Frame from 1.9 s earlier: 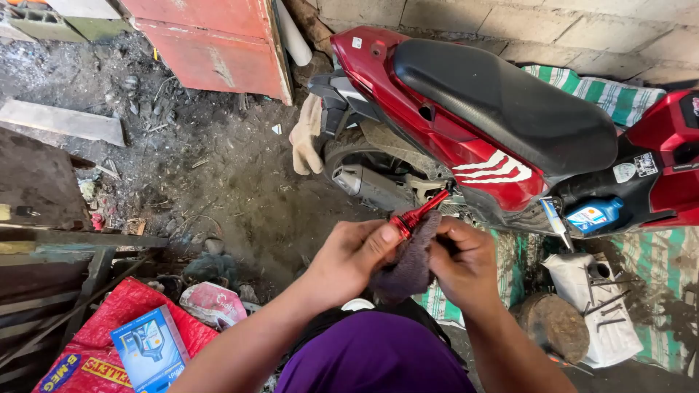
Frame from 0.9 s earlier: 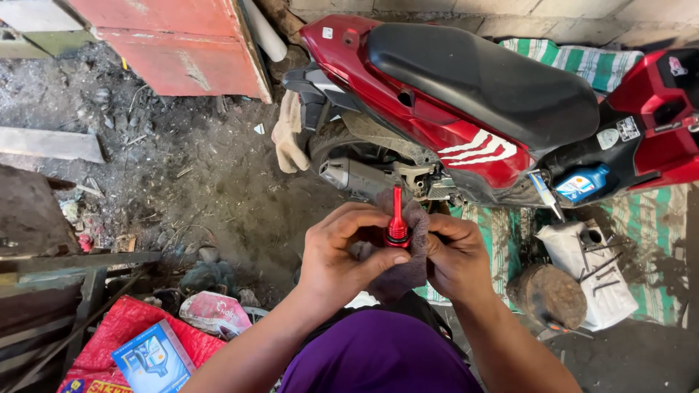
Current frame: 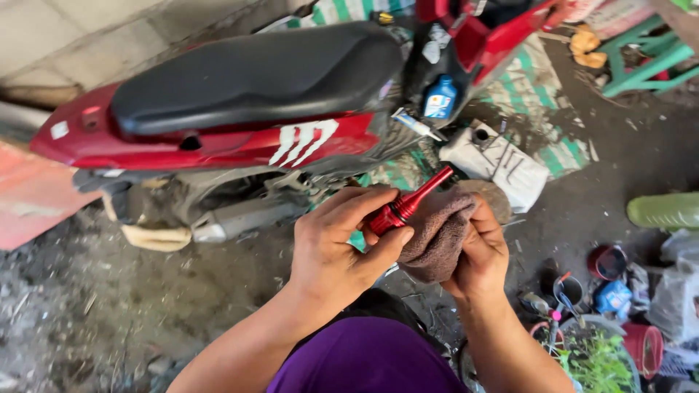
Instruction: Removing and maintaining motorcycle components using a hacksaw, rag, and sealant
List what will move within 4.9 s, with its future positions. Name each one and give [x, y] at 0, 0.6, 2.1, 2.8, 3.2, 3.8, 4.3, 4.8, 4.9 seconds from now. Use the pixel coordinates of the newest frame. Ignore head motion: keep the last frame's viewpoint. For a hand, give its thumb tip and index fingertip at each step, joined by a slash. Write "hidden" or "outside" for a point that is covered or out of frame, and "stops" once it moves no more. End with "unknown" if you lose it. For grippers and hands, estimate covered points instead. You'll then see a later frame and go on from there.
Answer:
red oil dipstick: [407, 204] [550, 171] [528, 137] [513, 143] [513, 150] [462, 203] [399, 175] [400, 164] [403, 155]
brown rag: [437, 235] [502, 225] [529, 220] [453, 244] [479, 235] [457, 235] [413, 239] [418, 188] [415, 163]
left hand: [406, 225]/[393, 192] [521, 189]/[545, 157] [506, 119]/[495, 160] [494, 134]/[505, 145] [498, 141]/[478, 156] [468, 190]/[455, 204] [395, 182]/[390, 182] [396, 168]/[396, 174] [401, 160]/[400, 164]
right hand: [464, 220]/[454, 213] [582, 216]/[569, 194] [611, 211]/[586, 217] [448, 237]/[461, 189] [435, 219]/[478, 182] [460, 192]/[466, 205] [438, 225]/[437, 239] [432, 166]/[427, 175] [431, 140]/[431, 149]

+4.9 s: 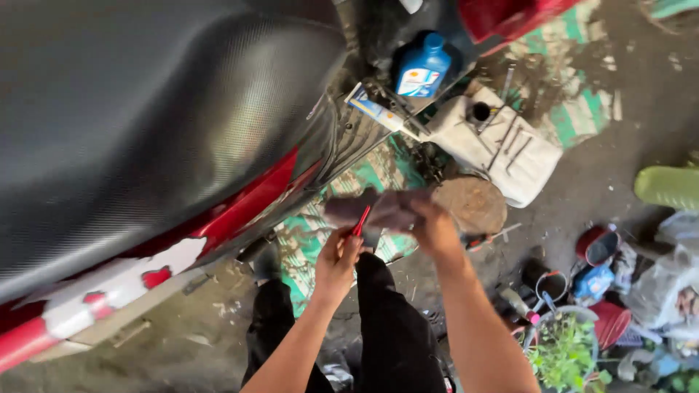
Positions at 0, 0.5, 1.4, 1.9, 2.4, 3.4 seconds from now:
red oil dipstick: [359, 225] [355, 166] [354, 124] stops
brown rag: [382, 211] [355, 104] [358, 128] stops
left hand: [355, 238]/[356, 231] [359, 172]/[355, 168] [366, 134]/[347, 128] [379, 263]/[372, 257] [322, 333]/[326, 324] outside
right hand: [408, 194]/[407, 205] [376, 144]/[381, 136] [424, 147]/[433, 143] [437, 131]/[442, 121] [367, 246]/[365, 241] [356, 274]/[353, 269]

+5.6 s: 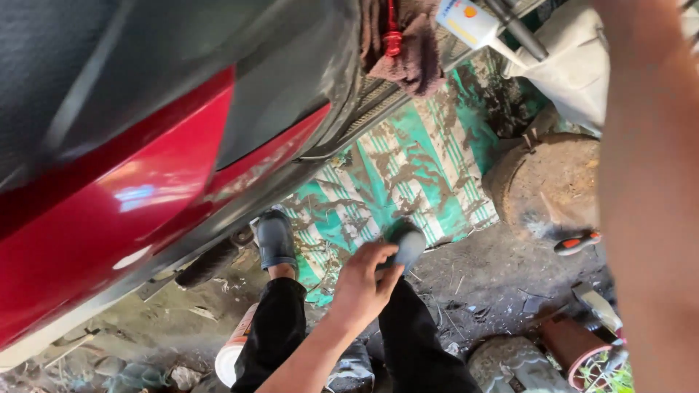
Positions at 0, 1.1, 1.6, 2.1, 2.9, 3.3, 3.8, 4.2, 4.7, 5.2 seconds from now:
blue and white gear oil tube: [467, 19] [467, 266] [585, 390] outside outside outside hidden hidden hidden hidden
left hand: [399, 271]/[396, 255] [495, 304]/[481, 251] outside/[612, 355] outside outside unknown
right hand: [518, 15]/[547, 0] [480, 336]/[477, 327] outside outside outside unknown

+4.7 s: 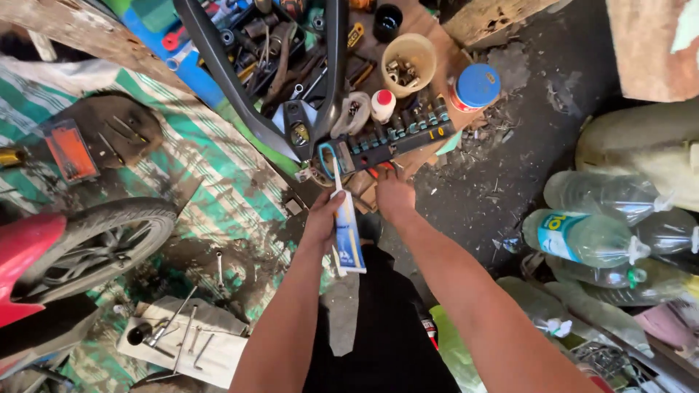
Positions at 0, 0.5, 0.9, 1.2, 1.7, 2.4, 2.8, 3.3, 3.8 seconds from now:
blue and white gear oil tube: [346, 231] [341, 211] [311, 224] [300, 273] outside outside outside outside outside
orange-handled pliers: [380, 169] [370, 172] [389, 215] [426, 296] outside outside outside outside outside
left hand: [344, 195]/[340, 191] [337, 166]/[333, 166] [334, 188]/[317, 172] [339, 240]/[340, 218] outside outside outside outside outside
right hand: [377, 188]/[381, 169] [367, 192]/[376, 184] [383, 242]/[390, 236] [401, 315]/[407, 314] outside outside outside outside outside

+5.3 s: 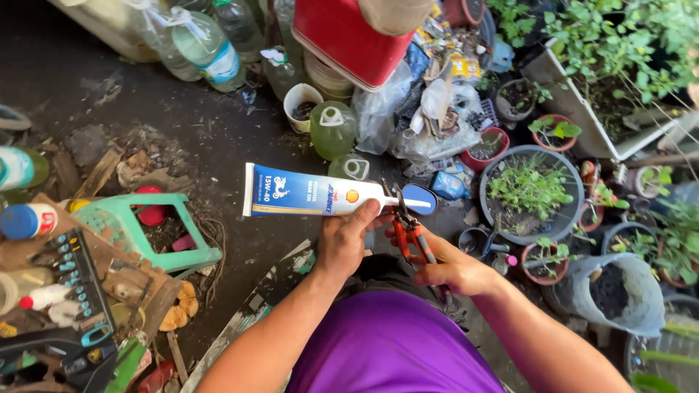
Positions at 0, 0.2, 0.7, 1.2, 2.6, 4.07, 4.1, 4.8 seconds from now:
blue and white gear oil tube: [313, 193] [317, 200] [357, 196] [433, 185] [441, 174] [446, 177] stops
orange-handled pliers: [411, 231] [410, 243] [440, 253] [517, 243] [532, 228] [533, 229] [533, 230] [518, 242]
left hand: [377, 202]/[376, 194] [378, 211]/[377, 202] [415, 215]/[411, 208] [494, 204]/[482, 201] [498, 189]/[487, 185] [493, 194]/[489, 190] [492, 195]/[489, 190] [498, 206]/[491, 197]
right hand: [414, 280]/[387, 238] [409, 294]/[386, 254] [441, 300]/[419, 237] [522, 290]/[489, 239] [531, 270]/[512, 237] [537, 276]/[509, 223] [536, 276]/[509, 222] [523, 285]/[508, 216]

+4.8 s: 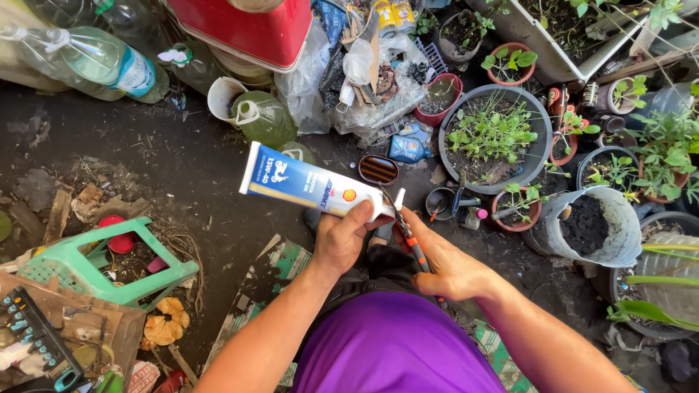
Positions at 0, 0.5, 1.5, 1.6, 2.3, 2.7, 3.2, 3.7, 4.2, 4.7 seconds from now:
blue and white gear oil tube: [311, 186] [315, 185] [333, 157] [316, 153] [288, 143] [347, 135] [338, 127] [382, 100] [364, 119] [333, 170]
orange-handled pliers: [408, 234] [403, 226] [419, 184] [413, 182] [403, 186] [410, 203] [453, 199] [465, 210] [446, 188] [430, 197]
left hand: [374, 202]/[371, 191] [363, 194]/[365, 185] [325, 162]/[360, 167] [335, 164]/[363, 154] [327, 164]/[344, 151] [374, 190]/[391, 175] [378, 157]/[366, 163] [380, 104]/[411, 116] [345, 118]/[386, 128] [338, 183]/[373, 197]
right hand: [416, 280]/[397, 205] [408, 270]/[380, 218] [421, 227]/[391, 176] [413, 216]/[389, 179] [399, 217]/[380, 190] [413, 239]/[387, 212] [441, 217]/[429, 201] [441, 226]/[445, 201] [423, 211]/[417, 186] [412, 212]/[402, 204]

